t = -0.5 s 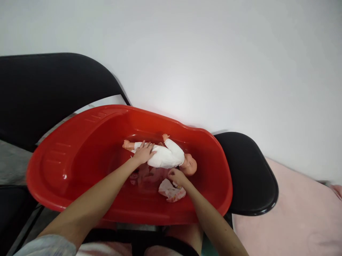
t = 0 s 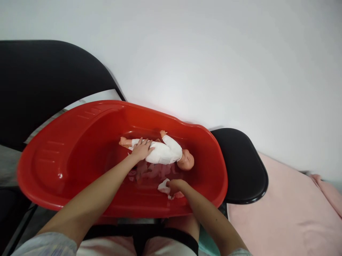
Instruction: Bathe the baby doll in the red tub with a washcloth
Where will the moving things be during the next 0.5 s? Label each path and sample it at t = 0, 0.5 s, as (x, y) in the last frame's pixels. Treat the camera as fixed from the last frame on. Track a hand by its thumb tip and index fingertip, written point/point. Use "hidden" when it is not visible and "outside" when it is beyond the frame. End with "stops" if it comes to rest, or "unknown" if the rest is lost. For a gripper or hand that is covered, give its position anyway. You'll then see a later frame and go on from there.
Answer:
white and pink washcloth: (185, 178) (198, 172)

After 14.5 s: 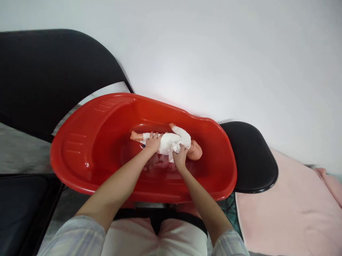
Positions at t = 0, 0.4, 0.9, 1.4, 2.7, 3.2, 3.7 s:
white and pink washcloth: (174, 151) (163, 152) (172, 160) (185, 149) (185, 150) (166, 151) (159, 162)
left hand: (158, 152)/(163, 134) (159, 142)/(162, 134) (157, 150)/(164, 134) (156, 149)/(163, 133) (157, 140)/(163, 134) (158, 141)/(163, 134) (160, 144)/(163, 134)
right hand: (174, 152)/(179, 144) (164, 157)/(162, 148) (176, 162)/(170, 154) (186, 142)/(187, 138) (188, 148)/(190, 143) (168, 155)/(166, 147) (160, 168)/(155, 161)

